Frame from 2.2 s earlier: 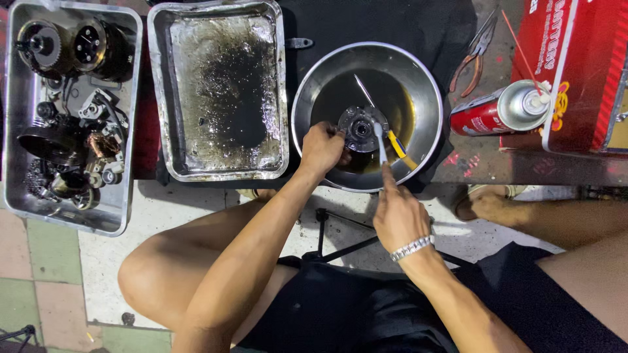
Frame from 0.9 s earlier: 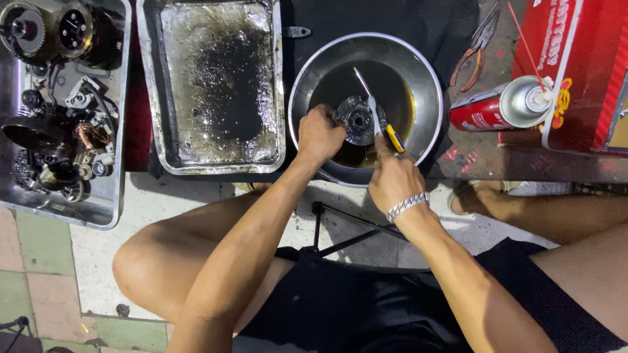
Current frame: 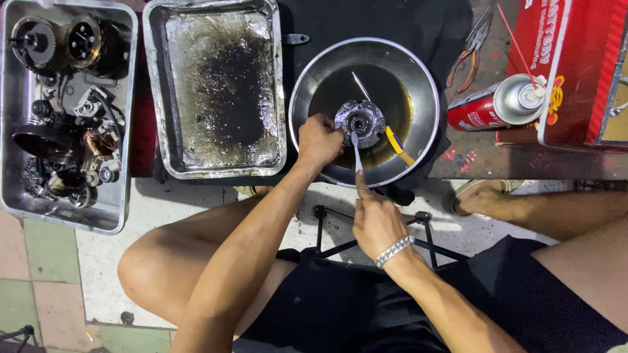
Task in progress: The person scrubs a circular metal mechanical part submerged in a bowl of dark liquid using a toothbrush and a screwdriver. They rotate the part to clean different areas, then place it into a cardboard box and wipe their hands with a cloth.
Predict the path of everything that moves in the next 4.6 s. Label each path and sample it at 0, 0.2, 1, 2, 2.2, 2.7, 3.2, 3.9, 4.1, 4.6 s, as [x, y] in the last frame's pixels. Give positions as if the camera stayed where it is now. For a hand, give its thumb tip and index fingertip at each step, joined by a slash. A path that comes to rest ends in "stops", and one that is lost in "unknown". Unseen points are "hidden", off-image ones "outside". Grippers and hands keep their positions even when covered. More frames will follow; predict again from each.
white toothbrush: [358, 163] [373, 167] [365, 164] [366, 149] [361, 146] [365, 149] [372, 134] [362, 132] stops
left hand: [344, 128]/[336, 129] [343, 130]/[337, 129] [340, 128]/[339, 122] [335, 119]/[334, 115] [334, 117]/[334, 114] [334, 117]/[333, 114] [341, 126]/[330, 123] [338, 130]/[330, 122] [342, 126]/[330, 124] [332, 123]/[328, 118]
right hand: [360, 208]/[364, 172] [380, 207]/[377, 173] [376, 202]/[369, 168] [380, 183]/[375, 150] [374, 179]/[368, 149] [381, 182]/[374, 154] [379, 163]/[380, 143] [368, 155]/[374, 135] stops

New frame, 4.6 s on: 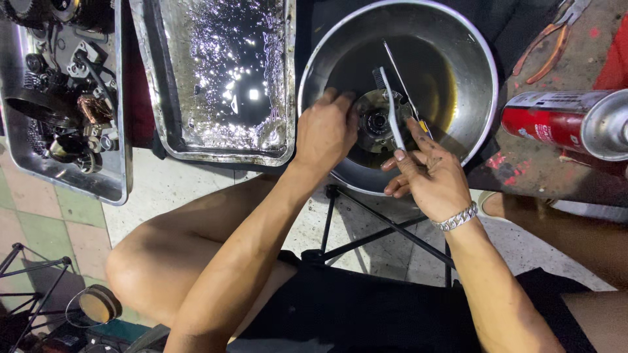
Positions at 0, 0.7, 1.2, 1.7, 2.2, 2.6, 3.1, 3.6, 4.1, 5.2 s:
circular metal part: [378, 121] [380, 121] [379, 120] [377, 119] [378, 118] [376, 122] [376, 124] [376, 123] [377, 123] [385, 106]
white toothbrush: [394, 123] [464, 92] [418, 88] stops
yellow-handled screwdriver: [415, 112] [415, 112] [429, 116] [440, 138] [446, 166] [444, 174] [441, 176] [441, 185] [432, 187] [436, 176]
left hand: [355, 106]/[352, 97] [360, 114]/[351, 106] [359, 114]/[348, 105] [358, 117]/[347, 105] [355, 116]/[347, 97] [353, 125]/[347, 105] [358, 121]/[347, 112] [358, 119]/[346, 113] [357, 120]/[346, 115] [364, 110]/[351, 99]
right hand: [396, 154]/[413, 120] [478, 123]/[493, 107] [436, 140]/[455, 128] [446, 155]/[468, 156] [462, 177]/[459, 155] [457, 192]/[444, 167] [456, 196]/[444, 170] [451, 200]/[440, 176] [444, 202]/[431, 177] [447, 188]/[436, 165]

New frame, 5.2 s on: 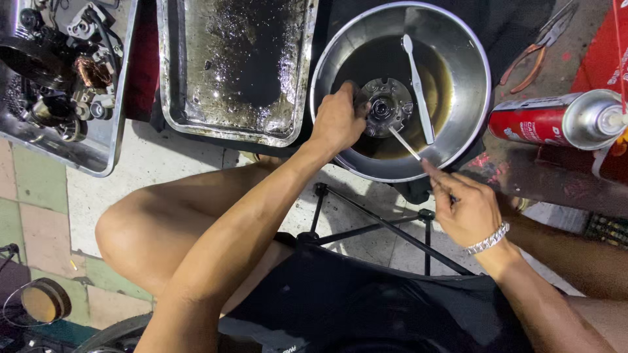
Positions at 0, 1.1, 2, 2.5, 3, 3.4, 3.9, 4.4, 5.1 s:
circular metal part: [384, 108] [383, 108] [375, 114] [374, 112] [379, 109] [388, 122] [383, 104] stops
yellow-handled screwdriver: [429, 171] [433, 171] [435, 162] [428, 163] [430, 159] [432, 158] [433, 158] [434, 153] [429, 161]
left hand: [364, 110]/[353, 100] [368, 105]/[356, 99] [366, 97]/[374, 77] [364, 98]/[372, 76] [367, 96]/[347, 71] [358, 114]/[352, 95] [367, 104]/[353, 72] [359, 111]/[350, 91] [365, 99]/[357, 83]
right hand: [436, 184]/[427, 163] [436, 184]/[428, 164] [443, 177]/[435, 158] [433, 178]/[426, 158] [436, 172]/[430, 154] [437, 171]/[431, 154] [438, 170]/[432, 153] [441, 167]/[435, 148] [436, 176]/[428, 157]

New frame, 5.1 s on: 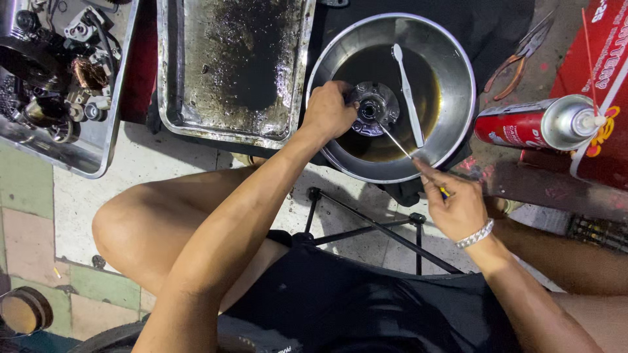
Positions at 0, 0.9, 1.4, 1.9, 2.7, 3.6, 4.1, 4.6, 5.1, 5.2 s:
yellow-handled screwdriver: [417, 165] [425, 159] [427, 157] [426, 159] [424, 163] [420, 160] [405, 170] [397, 167] [402, 175] [409, 172]
left hand: [355, 106]/[348, 90] [350, 107]/[351, 88] [352, 104]/[357, 81] [353, 105]/[361, 86] [352, 104]/[354, 84] [353, 103]/[352, 85] [355, 114]/[338, 89] [359, 110]/[342, 109] [357, 116]/[347, 132] [356, 119]/[348, 134]
right hand: [424, 179]/[416, 160] [432, 171]/[425, 154] [433, 170]/[425, 154] [431, 174]/[422, 158] [428, 173]/[422, 157] [427, 171]/[422, 155] [410, 184]/[404, 165] [403, 184]/[397, 163] [409, 194]/[404, 173] [416, 190]/[411, 168]

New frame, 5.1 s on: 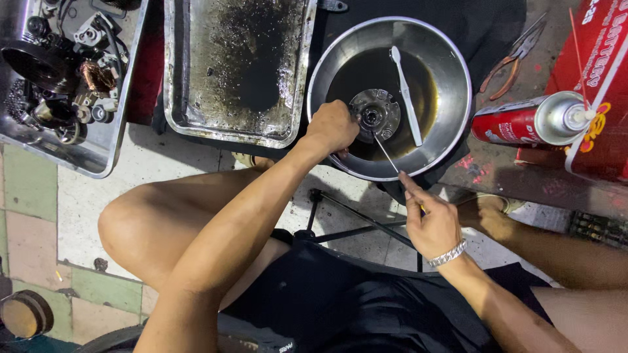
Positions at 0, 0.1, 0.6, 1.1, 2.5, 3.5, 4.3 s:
yellow-handled screwdriver: [401, 176] [408, 173] [416, 171] [414, 165] [422, 159] [421, 159] [433, 151]
left hand: [357, 119]/[347, 135] [356, 122]/[348, 136] [361, 117]/[346, 132] [361, 123]/[338, 102] [360, 109]/[345, 105] [359, 112]/[345, 104] [350, 106]/[354, 85]
right hand: [408, 195]/[403, 174] [415, 191]/[410, 169] [424, 190]/[418, 169] [421, 180]/[416, 162] [429, 175]/[425, 158] [424, 169]/[420, 150] [439, 167]/[434, 147]

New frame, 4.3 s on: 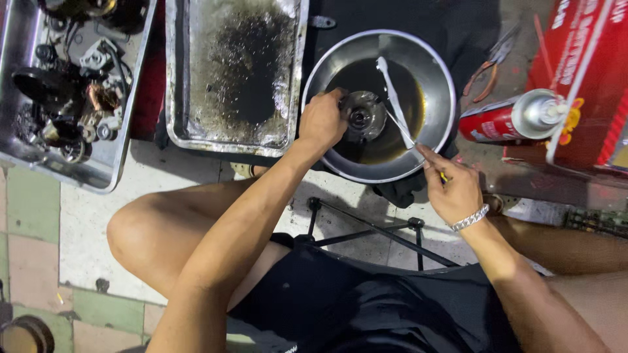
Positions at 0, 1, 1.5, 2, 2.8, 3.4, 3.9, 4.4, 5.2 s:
white toothbrush: [395, 102] [395, 102] [398, 100] [417, 105] [416, 119] [401, 117] [408, 99] [383, 135] [379, 123]
yellow-handled screwdriver: [420, 150] [453, 130] hidden hidden hidden hidden hidden hidden hidden
left hand: [342, 113]/[345, 94] [347, 113]/[341, 101] [348, 117]/[338, 105] [347, 117]/[339, 103] [347, 113]/[341, 97] [350, 113]/[342, 100] [351, 113]/[341, 101] [352, 108]/[344, 100] [352, 109]/[348, 107]
right hand: [427, 164]/[421, 146] [463, 152]/[470, 129] [421, 137]/[419, 125] [417, 127]/[424, 119] [441, 137]/[446, 128] [415, 145]/[413, 118] [420, 123]/[429, 114] [398, 166]/[392, 140] [393, 148]/[388, 124]

